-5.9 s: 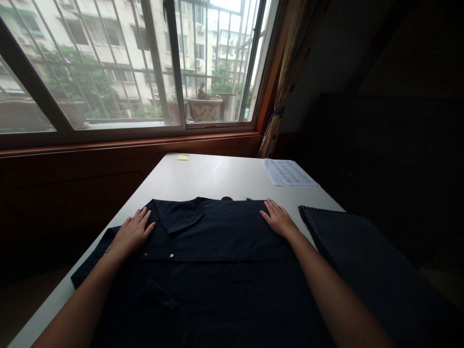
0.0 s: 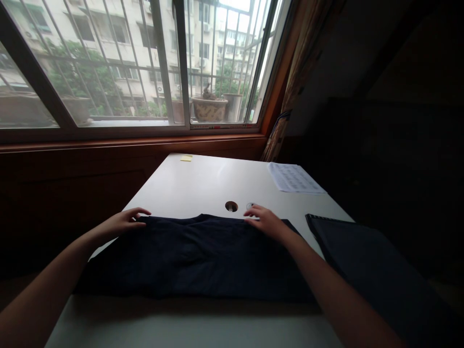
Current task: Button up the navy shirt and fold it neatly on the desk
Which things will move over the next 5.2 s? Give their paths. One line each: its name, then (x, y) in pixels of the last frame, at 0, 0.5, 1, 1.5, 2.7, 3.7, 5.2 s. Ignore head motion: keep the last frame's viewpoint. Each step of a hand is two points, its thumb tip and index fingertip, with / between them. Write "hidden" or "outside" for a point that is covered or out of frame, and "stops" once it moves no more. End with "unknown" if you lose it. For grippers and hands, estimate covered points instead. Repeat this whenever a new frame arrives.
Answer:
navy button-up shirt: (205, 258) (203, 261) (201, 255) (207, 254) (205, 248) (204, 252) (203, 253)
left hand: (147, 222)/(149, 215) (139, 222)/(140, 223) (155, 217)/(151, 218) (161, 215)/(164, 212) (228, 275)/(237, 253) (232, 295)/(244, 281) (282, 325)/(294, 292)
right hand: (247, 220)/(245, 217) (208, 227)/(208, 227) (211, 219)/(213, 217) (257, 229)/(259, 225) (272, 244)/(265, 229) (309, 252)/(307, 245) (328, 262)/(313, 251)

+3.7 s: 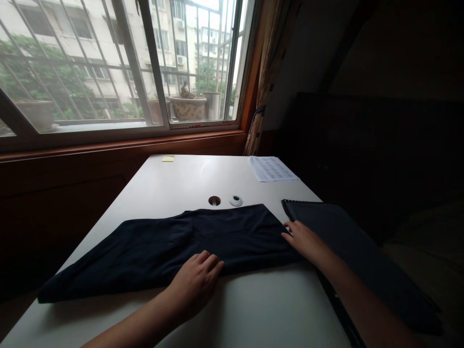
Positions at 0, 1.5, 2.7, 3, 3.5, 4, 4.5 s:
left hand: (216, 281)/(227, 267) (260, 298)/(270, 268) (290, 296)/(299, 272) (301, 304)/(308, 279) (309, 309)/(314, 284) (217, 242)/(218, 226) (192, 234)/(195, 217)
right hand: (284, 232)/(283, 227) (299, 238)/(287, 231) (283, 232)/(279, 234) (287, 235)/(281, 236) (281, 233)/(281, 235) (250, 223)/(249, 211) (258, 219)/(261, 207)

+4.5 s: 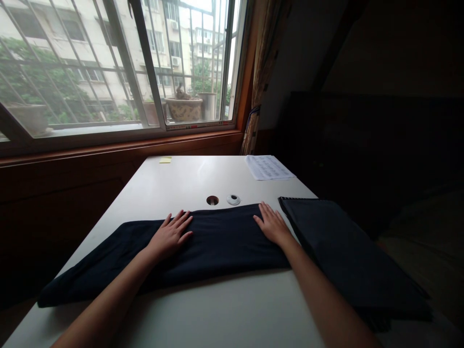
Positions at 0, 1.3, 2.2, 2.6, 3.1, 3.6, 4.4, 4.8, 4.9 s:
left hand: (191, 233)/(194, 217) (180, 269)/(186, 246) (169, 285)/(183, 279) (151, 291)/(172, 280) (168, 301)/(181, 281) (217, 298)/(232, 278) (178, 306)/(180, 271) (185, 296)/(192, 270) (195, 289)/(205, 267)
right hand: (255, 217)/(258, 205) (265, 250)/(265, 230) (269, 276)/(254, 269) (289, 277)/(275, 266) (288, 277)/(278, 266) (244, 288)/(230, 275) (284, 291)/(286, 266) (284, 266)/(283, 257) (274, 254)/(271, 243)

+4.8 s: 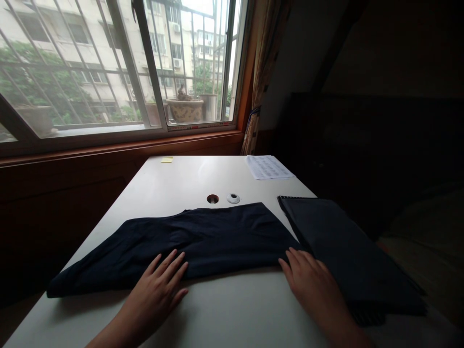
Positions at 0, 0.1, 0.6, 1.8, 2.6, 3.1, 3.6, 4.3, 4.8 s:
left hand: (185, 289)/(192, 265) (195, 282)/(204, 262) (222, 251)/(226, 235) (263, 297)/(274, 267) (236, 269)/(245, 246) (201, 227)/(202, 211) (209, 231)/(212, 219) (225, 252)/(229, 232) (181, 225)/(182, 209)
right hand: (281, 261)/(281, 254) (272, 250)/(269, 240) (251, 227)/(248, 216) (261, 229)/(261, 215) (262, 228)/(262, 215) (262, 228)/(262, 215) (254, 225)/(255, 212) (245, 219)/(244, 205) (255, 218)/(255, 205)

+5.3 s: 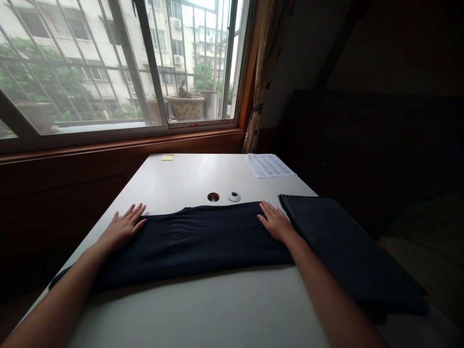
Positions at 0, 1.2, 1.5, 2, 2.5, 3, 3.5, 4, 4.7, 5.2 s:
left hand: (144, 220)/(145, 206) (185, 251)/(187, 228) unknown
right hand: (259, 216)/(259, 204) (242, 238)/(241, 221) (261, 234)/(261, 218) (263, 234)/(262, 218) (266, 232)/(263, 218) (246, 220)/(244, 207) (252, 220)/(253, 207) unknown

